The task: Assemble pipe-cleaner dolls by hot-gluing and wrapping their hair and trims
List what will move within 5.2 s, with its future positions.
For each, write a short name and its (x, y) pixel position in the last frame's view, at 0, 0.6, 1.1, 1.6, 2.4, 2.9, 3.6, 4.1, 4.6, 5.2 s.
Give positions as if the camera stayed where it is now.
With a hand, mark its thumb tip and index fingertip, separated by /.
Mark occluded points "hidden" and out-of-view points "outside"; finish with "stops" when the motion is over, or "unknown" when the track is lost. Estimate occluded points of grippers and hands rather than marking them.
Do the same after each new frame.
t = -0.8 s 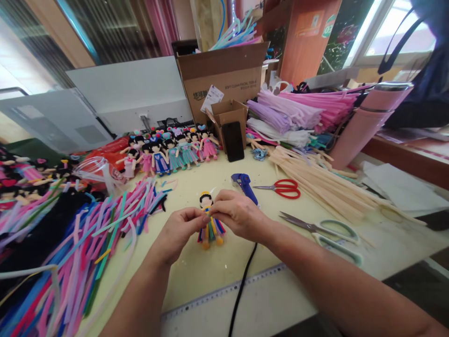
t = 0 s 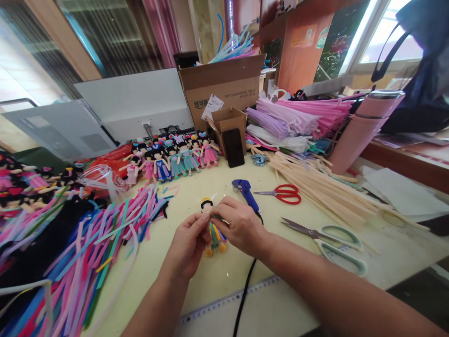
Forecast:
small teal pipe-cleaner piece: (210, 214) (211, 222) (212, 223) (212, 222) (211, 221) (212, 223) (213, 223) (213, 223) (212, 223) (211, 216)
left hand: (213, 214)/(208, 227) (216, 224)/(209, 236) (217, 220)/(211, 234) (218, 223)/(211, 235) (215, 223)/(210, 233) (217, 224)/(213, 234) (217, 223)/(213, 235) (219, 224)/(212, 237) (215, 224)/(209, 235) (213, 216)/(208, 225)
right hand: (212, 217)/(211, 222) (216, 227)/(215, 229) (217, 224)/(217, 229) (216, 225)/(216, 230) (213, 224)/(212, 227) (215, 226)/(216, 234) (215, 225)/(215, 231) (216, 227)/(219, 234) (213, 225)/(210, 230) (212, 219)/(215, 225)

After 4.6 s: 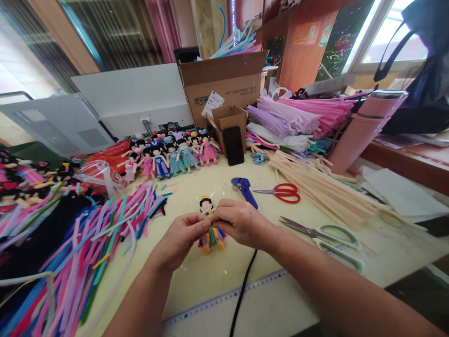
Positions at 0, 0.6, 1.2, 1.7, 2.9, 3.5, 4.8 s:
left hand: (214, 221)/(208, 233) (212, 213)/(207, 222) (217, 235)/(212, 239) (210, 215)/(205, 222) (215, 219)/(209, 227) (214, 215)/(209, 226) (212, 213)/(208, 226)
right hand: (212, 223)/(208, 228) (211, 217)/(214, 223) (214, 233)/(214, 235) (213, 214)/(211, 220) (214, 218)/(211, 222) stops

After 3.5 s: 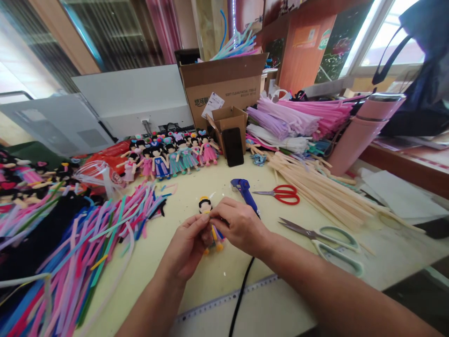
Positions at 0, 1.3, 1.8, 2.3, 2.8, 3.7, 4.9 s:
small teal pipe-cleaner piece: (210, 216) (209, 217) (208, 227) (208, 215) (208, 215) (207, 219) (207, 227)
small metal tweezers: (221, 220) (221, 221) (222, 226) (221, 220) (222, 219) (221, 221) (220, 230)
left hand: (214, 216)/(208, 227) (211, 215)/(207, 227) (212, 231)/(208, 235) (210, 216)/(205, 225) (212, 217)/(207, 228) (213, 223)/(207, 228) (210, 228)/(204, 240)
right hand: (213, 217)/(211, 224) (212, 218)/(213, 225) (210, 228)/(212, 232) (212, 217)/(212, 225) (213, 214)/(213, 224) (211, 220)/(210, 226) (207, 231)/(208, 234)

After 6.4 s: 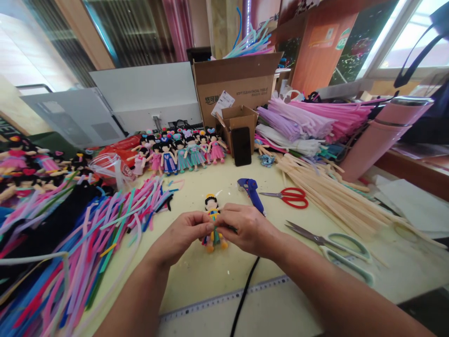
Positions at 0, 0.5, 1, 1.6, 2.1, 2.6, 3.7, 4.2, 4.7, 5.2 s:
small teal pipe-cleaner piece: (215, 225) (214, 223) (215, 215) (217, 216) (215, 216) (216, 212) (213, 212) (215, 212) (212, 224) (214, 219)
small metal tweezers: (228, 227) (226, 228) (228, 217) (231, 218) (230, 218) (228, 217) (228, 216) (229, 217) (226, 228) (229, 222)
left hand: (218, 228)/(213, 236) (217, 227)/(211, 235) (217, 213)/(212, 221) (218, 215)/(216, 228) (219, 220)/(213, 226) (219, 211)/(213, 222) (216, 212)/(210, 221) (218, 211)/(215, 223) (218, 225)/(212, 233) (215, 213)/(213, 224)
right hand: (218, 227)/(219, 232) (217, 226)/(217, 231) (216, 217)/(217, 221) (221, 217)/(220, 220) (218, 218)/(217, 221) (218, 214)/(216, 220) (218, 215)/(214, 219) (219, 213)/(218, 220) (214, 226)/(211, 230) (216, 219)/(213, 224)

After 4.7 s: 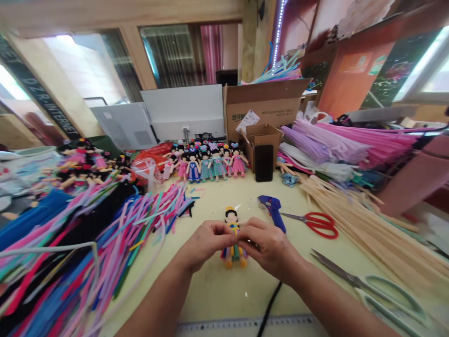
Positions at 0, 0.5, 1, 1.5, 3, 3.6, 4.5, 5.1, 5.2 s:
pipe-cleaner doll with rainbow skirt: (233, 242) (233, 242) (233, 242) (233, 242) (233, 242) (234, 235) (236, 235) (239, 255) (239, 255)
small teal pipe-cleaner piece: (236, 237) (239, 231) (237, 237) (237, 230) (242, 228) (243, 223) (253, 211) (247, 219) (243, 222)
small metal tweezers: (250, 243) (253, 237) (252, 244) (252, 237) (257, 233) (258, 228) (267, 217) (261, 224) (258, 228)
left hand: (244, 239)/(235, 245) (243, 226)/(237, 236) (242, 240)/(235, 245) (241, 227)/(233, 236) (247, 227)/(241, 240) (231, 216)/(231, 226) (238, 227)/(240, 213) (237, 219)/(235, 215) (242, 219)/(240, 223)
right hand: (238, 239)/(235, 243) (241, 232)/(237, 237) (240, 240)/(237, 248) (241, 233)/(237, 239) (245, 229)/(241, 232) (246, 226)/(247, 232) (258, 212)/(256, 217) (250, 220)/(250, 224) (247, 223)/(247, 228)

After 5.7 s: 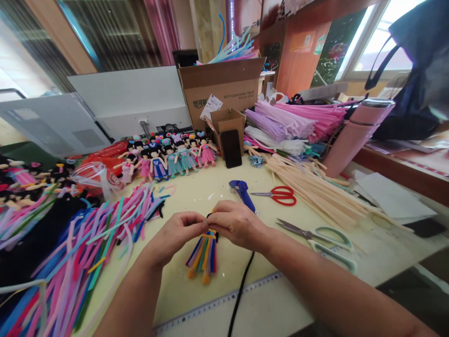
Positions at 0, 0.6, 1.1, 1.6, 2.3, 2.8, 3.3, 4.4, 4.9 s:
small teal pipe-cleaner piece: (208, 222) (207, 218) (210, 213) (211, 222) (209, 213) (210, 215) (209, 219) (208, 219) (210, 213)
left hand: (211, 226)/(210, 231) (209, 219)/(206, 227) (214, 212)/(211, 218) (213, 223)/(209, 230) (212, 212)/(207, 217) (212, 214)/(211, 221) (212, 220)/(207, 225) (212, 223)/(208, 227) (213, 214)/(207, 218)
right hand: (207, 226)/(207, 229) (212, 218)/(211, 224) (212, 214)/(213, 220) (211, 223)/(212, 227) (212, 216)/(209, 219) (213, 215)/(215, 220) (212, 219)/(208, 222) (210, 221)/(209, 224) (214, 216)/(213, 219)

